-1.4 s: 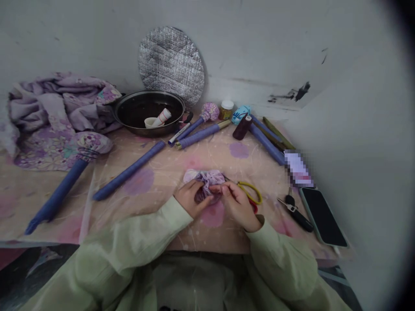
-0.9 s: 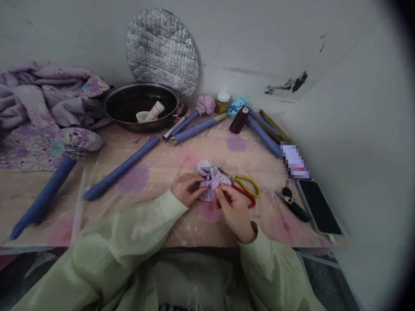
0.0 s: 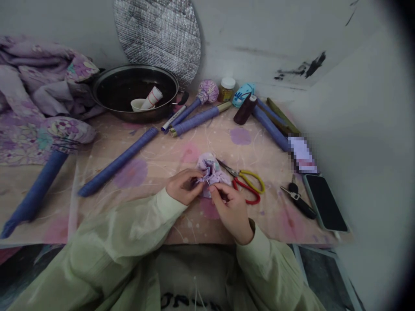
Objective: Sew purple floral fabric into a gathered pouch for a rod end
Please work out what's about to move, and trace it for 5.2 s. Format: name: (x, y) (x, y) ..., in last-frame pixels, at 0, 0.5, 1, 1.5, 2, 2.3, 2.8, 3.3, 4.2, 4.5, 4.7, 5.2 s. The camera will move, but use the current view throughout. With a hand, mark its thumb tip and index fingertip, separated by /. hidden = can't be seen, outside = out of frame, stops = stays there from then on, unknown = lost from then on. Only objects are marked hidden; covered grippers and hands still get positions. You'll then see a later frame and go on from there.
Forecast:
left hand: (204, 182)/(204, 179) (203, 183)/(203, 179) (201, 186)/(205, 183) (201, 182)/(203, 180) (203, 185)/(206, 183) (204, 188)/(208, 186) (201, 183)/(204, 180) stops
right hand: (211, 188)/(207, 193) (210, 188)/(206, 195) (211, 188)/(204, 193) (208, 186)/(204, 189) (212, 189)/(208, 196) (211, 189)/(211, 202) (209, 191)/(207, 188) stops

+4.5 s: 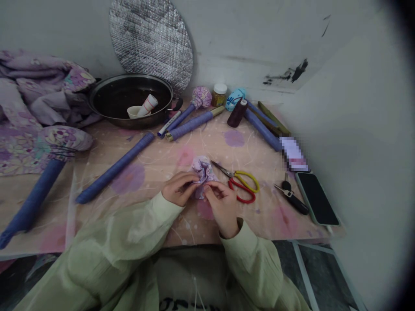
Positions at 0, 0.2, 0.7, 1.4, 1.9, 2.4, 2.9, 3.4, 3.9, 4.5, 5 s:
gathered purple floral fabric pouch: (204, 174) (204, 174) (203, 173) (203, 171) (202, 172) (203, 178) (202, 180) (204, 182) (203, 181) (204, 179) (196, 184)
left hand: (199, 184)/(200, 182) (199, 184)/(201, 182) (199, 184)/(200, 182) (197, 185)/(201, 183) (198, 184)/(200, 181) (199, 184)/(201, 183) (192, 181)/(197, 178) (196, 183)/(200, 179) (194, 183)/(200, 181) (195, 185)/(200, 181) (184, 175)/(192, 174)
right hand: (205, 187)/(204, 188) (205, 187)/(204, 187) (205, 186)/(204, 187) (203, 185)/(201, 186) (204, 187)/(202, 187) (201, 176)/(199, 179) (198, 169)/(196, 172) (198, 170)/(196, 170) (197, 175)/(200, 169) (211, 159)/(210, 159) (168, 229)/(166, 222)

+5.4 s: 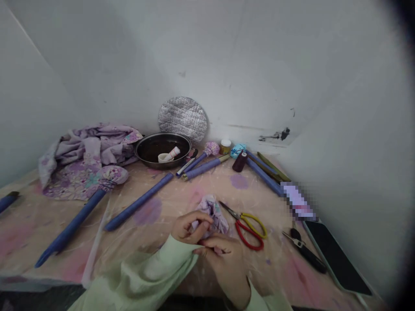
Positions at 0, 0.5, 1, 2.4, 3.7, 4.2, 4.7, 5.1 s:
sewing needle with thread: hidden hidden hidden hidden (216, 223) (211, 228) (204, 231) (175, 239)
left hand: (206, 221)/(211, 223) (191, 235)/(198, 245) (180, 227)/(189, 260) (213, 213)/(208, 213) (214, 222)/(213, 222) (209, 227)/(208, 227) (202, 231)/(201, 232) (173, 238)/(173, 240)
right hand: (196, 243)/(195, 254) (203, 258)/(195, 279) (189, 277)/(178, 287) (206, 229)/(206, 230) (219, 227)/(220, 227) (226, 225)/(227, 225) (218, 225)/(225, 216) (220, 224)/(228, 214)

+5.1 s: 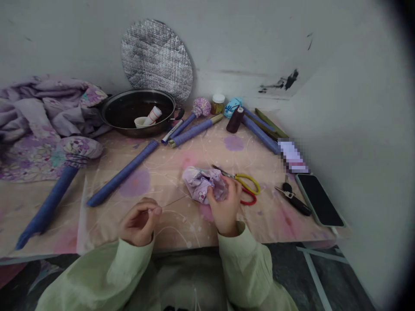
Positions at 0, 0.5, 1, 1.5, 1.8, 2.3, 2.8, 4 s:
gathered purple floral fabric pouch: (204, 185) (203, 185) (203, 185) (200, 178) (201, 184) (201, 184) (218, 187) (210, 186)
sewing needle with thread: (161, 209) (139, 209) (136, 211) (142, 220) (168, 213) (215, 218) (278, 217) (256, 198)
left hand: (159, 208)/(158, 210) (135, 207)/(133, 211) (132, 211)/(132, 214) (142, 219)/(140, 221) (169, 213)/(169, 216) (215, 219)/(214, 223) (216, 191)/(218, 176) (210, 190)/(208, 180)
right hand: (212, 187)/(221, 177) (214, 188)/(219, 179) (214, 188)/(217, 183) (214, 181)/(210, 178) (224, 185)/(219, 178) (212, 225)/(210, 218) (318, 222)/(313, 223) (278, 193)/(276, 192)

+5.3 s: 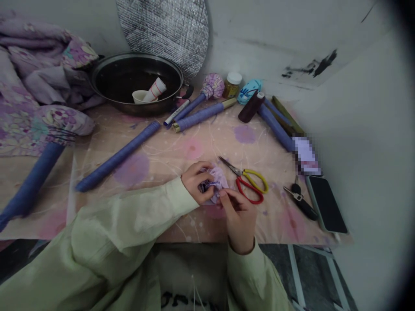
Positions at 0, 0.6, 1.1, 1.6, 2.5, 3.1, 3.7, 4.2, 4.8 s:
right hand: (221, 194)/(218, 194) (218, 196)/(213, 198) (217, 194)/(213, 197) (219, 195)/(214, 202) (222, 193)/(217, 197) (221, 193)/(218, 193) stops

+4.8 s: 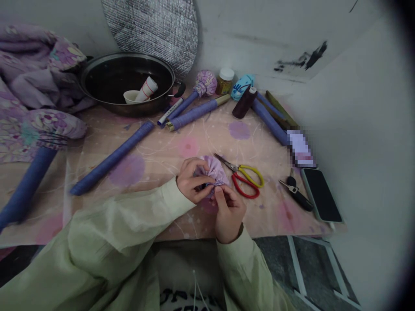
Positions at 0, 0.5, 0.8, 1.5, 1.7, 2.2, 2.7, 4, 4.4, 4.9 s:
sewing needle with thread: (216, 185) (228, 179) (218, 174) (216, 172) (216, 171) (236, 147) (252, 132) hidden (217, 189) (213, 186)
left hand: (212, 184)/(214, 182) (212, 182)/(213, 180) (213, 183)/(214, 182) (213, 184)/(214, 182) (214, 185)/(214, 183) (214, 191)/(217, 189) (212, 192)/(217, 191) (213, 188)/(207, 180) stops
right hand: (219, 188)/(215, 190) (228, 185)/(226, 182) (219, 177)/(216, 179) (217, 174)/(216, 177) (217, 169)/(217, 173) (249, 138)/(252, 140) (252, 126)/(258, 135) (226, 195)/(221, 196) (218, 192)/(215, 194) (216, 189)/(212, 193)

